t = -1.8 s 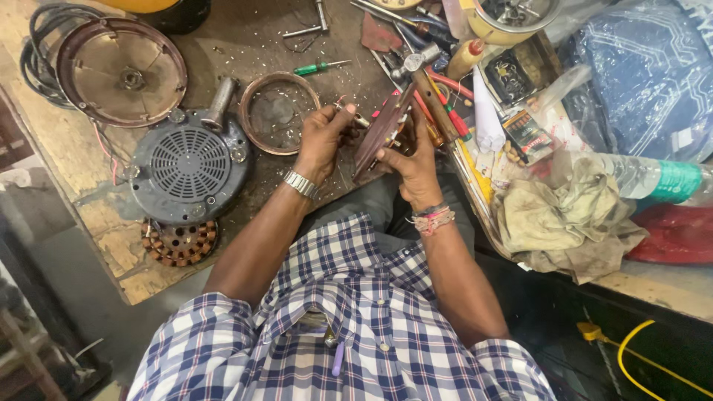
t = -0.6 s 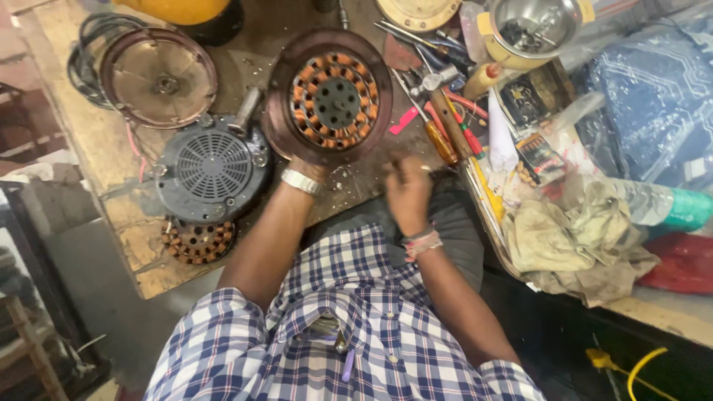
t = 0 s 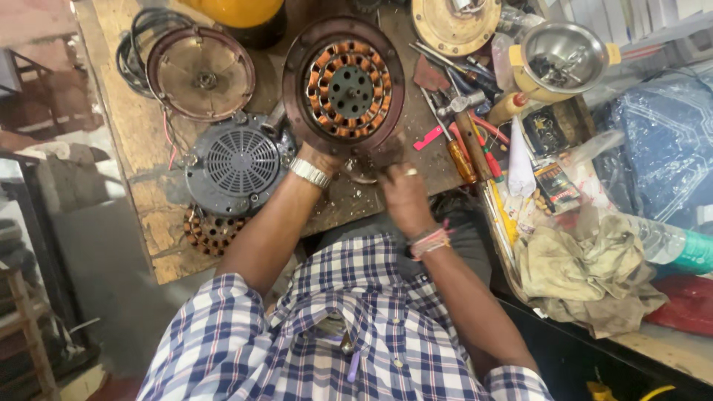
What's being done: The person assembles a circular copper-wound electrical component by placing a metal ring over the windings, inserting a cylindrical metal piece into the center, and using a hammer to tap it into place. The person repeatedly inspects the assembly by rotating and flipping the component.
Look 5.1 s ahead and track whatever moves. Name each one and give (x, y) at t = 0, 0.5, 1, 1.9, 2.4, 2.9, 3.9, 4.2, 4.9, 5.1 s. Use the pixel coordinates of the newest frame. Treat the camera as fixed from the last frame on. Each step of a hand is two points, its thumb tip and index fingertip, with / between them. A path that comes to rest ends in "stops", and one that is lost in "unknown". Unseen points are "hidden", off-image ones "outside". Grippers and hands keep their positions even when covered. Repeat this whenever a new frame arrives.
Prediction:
copper-wound stator in maroon housing: (346, 88) (355, 100) (391, 127) (394, 145) (397, 146) (398, 144) (407, 129) (403, 128) (405, 127) (409, 129)
copper-colored metal ring: (371, 150) (465, 125) (402, 118) (397, 146) (400, 147) (398, 146) (407, 132) (403, 130) (405, 130) (410, 132)
left hand: (321, 83)/(352, 76) (331, 92)/(360, 79) (398, 155)/(411, 132) (377, 125)/(407, 120) (379, 123)/(411, 121) (345, 104)/(379, 120) (379, 125)/(370, 98) (371, 130)/(362, 107) (372, 134)/(365, 113) (376, 135)/(370, 113)
right hand: (386, 189)/(378, 175) (471, 180)/(471, 161) (423, 177)/(410, 154) (366, 198)/(440, 115) (382, 188)/(445, 121) (449, 135)/(439, 132) (442, 143)/(458, 132) (436, 148)/(442, 139) (422, 149)/(457, 136) (402, 160)/(460, 134)

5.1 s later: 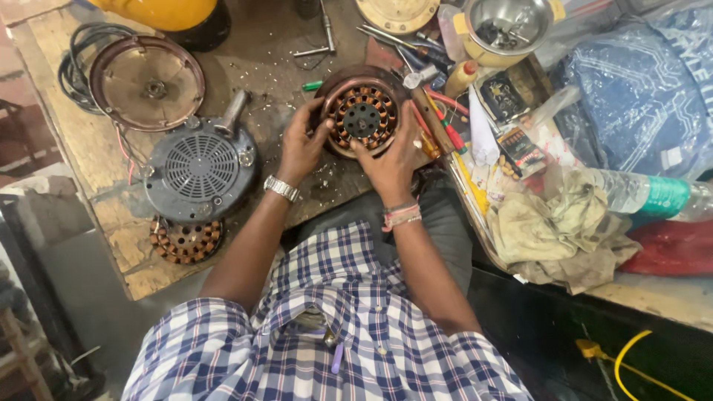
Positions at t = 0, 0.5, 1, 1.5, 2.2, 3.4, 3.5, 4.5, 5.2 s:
copper-wound stator in maroon housing: (362, 115) (362, 118) (360, 120) (360, 121) (362, 118) (375, 138) (376, 139) (364, 150) (370, 148)
copper-colored metal ring: (362, 117) (362, 120) (360, 122) (360, 123) (362, 120) (375, 137) (376, 138) (364, 150) (370, 148)
left hand: (331, 126)/(322, 104) (334, 130)/(324, 100) (331, 103)/(327, 83) (326, 109)/(322, 88) (328, 115)/(326, 91) (314, 106)/(328, 108) (313, 107)/(328, 107) (325, 121)/(332, 115) (313, 109)/(333, 113)
right hand: (359, 146)/(411, 112) (403, 118)/(422, 100) (402, 108)/(411, 92) (396, 117)/(405, 101) (395, 125)/(397, 112) (354, 164)/(355, 140) (356, 162)/(357, 138) (425, 140)/(401, 125) (385, 171)/(384, 141)

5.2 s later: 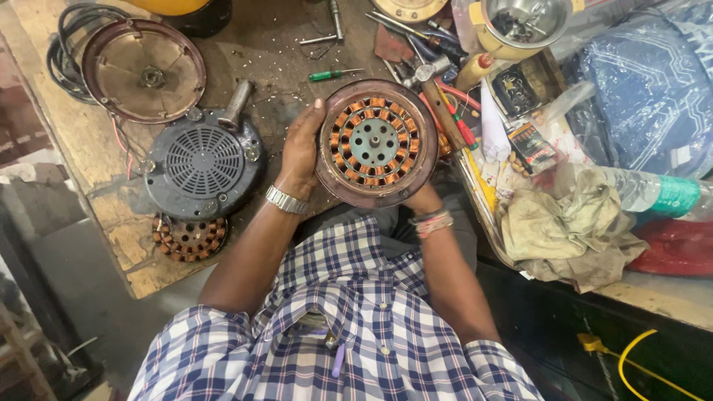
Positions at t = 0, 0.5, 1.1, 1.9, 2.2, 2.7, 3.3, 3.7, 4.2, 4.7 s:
copper-wound stator in maroon housing: (375, 143) (385, 140) (387, 141) (385, 142) (384, 143) (386, 146) (390, 149) (385, 145) (386, 155) (356, 120)
copper-colored metal ring: (375, 143) (385, 140) (387, 141) (385, 142) (384, 143) (386, 146) (390, 149) (385, 145) (386, 156) (359, 123)
left hand: (318, 101)/(339, 105) (326, 101)/(345, 103) (328, 101)/(344, 107) (331, 103)/(348, 108) (329, 102)/(345, 107) (331, 105)/(347, 109) (336, 113)/(349, 115) (329, 109)/(344, 110) (332, 117)/(344, 118) (329, 93)/(332, 92)
right hand: (390, 166)/(390, 134) (406, 146)/(377, 129) (414, 143)/(385, 126) (400, 147)/(377, 128) (401, 147)/(380, 128) (397, 149)/(381, 126) (389, 154)/(385, 128) (383, 156)/(378, 129) (371, 160)/(371, 138) (414, 141)/(438, 115)

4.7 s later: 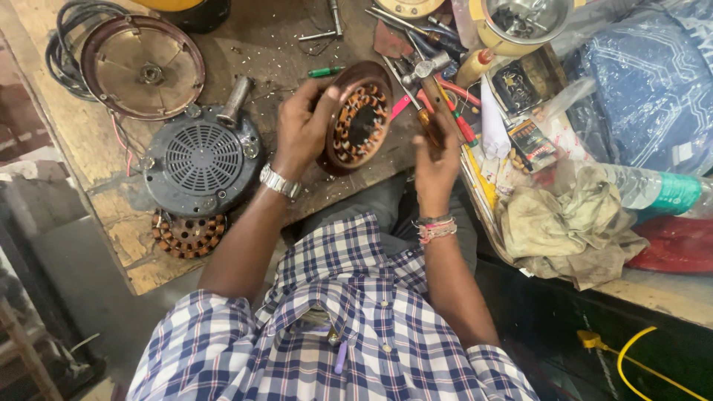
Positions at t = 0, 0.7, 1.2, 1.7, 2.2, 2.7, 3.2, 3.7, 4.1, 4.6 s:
copper-wound stator in maroon housing: (356, 119) (369, 115) (371, 118) (366, 106) (379, 101) (380, 120) (351, 122) stops
copper-colored metal ring: (360, 123) (372, 115) (375, 118) (366, 109) (382, 104) (381, 123) hidden hidden hidden hidden
left hand: (330, 93)/(333, 92) (369, 90)/(368, 67) (370, 96)/(373, 71) (364, 90)/(357, 66) (380, 104)/(377, 70) (376, 122)/(386, 89) (361, 91)/(371, 68) (354, 84)/(366, 66) (355, 84)/(368, 67) (366, 94)/(377, 72)
right hand: (415, 140)/(438, 115) (344, 147)/(395, 78) (343, 147)/(400, 80) (370, 138)/(382, 122) (372, 129)/(382, 126) (383, 142)/(399, 128) (374, 170)/(383, 152) (395, 142)/(396, 132) (410, 143)/(411, 142) (410, 149)/(420, 151)

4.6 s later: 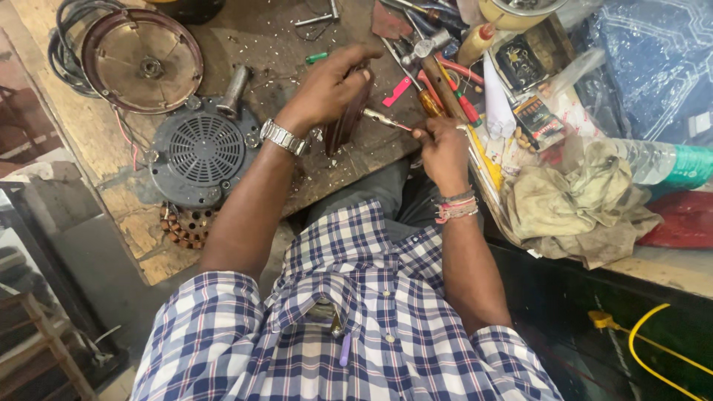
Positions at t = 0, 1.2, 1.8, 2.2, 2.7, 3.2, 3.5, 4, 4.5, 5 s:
copper-wound stator in maroon housing: (349, 109) (352, 115) (351, 115) (351, 116) (349, 117) (364, 120) (367, 98) (354, 99) stops
left hand: (364, 76)/(375, 52) (370, 80)/(381, 55) (369, 79)/(380, 55) (368, 82)/(381, 57) (371, 81)/(382, 59) (384, 82)/(357, 62) (373, 81)/(345, 64) (357, 62)/(331, 64) (361, 58)/(338, 62) (360, 65)/(340, 67)
right hand: (413, 132)/(424, 134) (388, 115)/(393, 135) (378, 133)/(386, 110) (381, 120)/(381, 126) (419, 130)/(407, 139) (401, 143)/(401, 137) (402, 143)/(401, 137) (401, 142)/(401, 137) (370, 145)/(393, 106) (362, 135)/(345, 102)

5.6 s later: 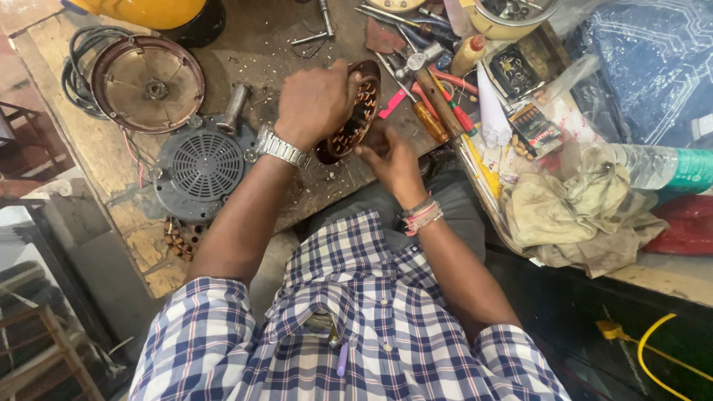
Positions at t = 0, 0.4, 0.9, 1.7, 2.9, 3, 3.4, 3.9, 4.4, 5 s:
copper-wound stator in maroon housing: (353, 114) (354, 114) (353, 113) (351, 116) (332, 107) (330, 106) (321, 106) (345, 102) stops
copper-colored metal ring: (355, 116) (355, 116) (355, 116) (353, 119) (332, 109) (329, 108) (319, 109) (345, 104) stops
left hand: (356, 75)/(336, 80) (358, 78)/(337, 82) (358, 76)/(338, 78) (357, 78)/(338, 80) (323, 54)/(318, 50) (316, 59)/(311, 58) (292, 90)/(274, 64) (316, 91)/(318, 60) (315, 90)/(319, 60) (309, 96)/(310, 61)
right hand: (357, 152)/(370, 131) (342, 139)/(377, 90) (354, 135)/(368, 113) (361, 143)/(350, 102) (373, 129)/(389, 106) (374, 126)/(390, 104) (367, 136)/(370, 124) (383, 131)/(389, 108) stops

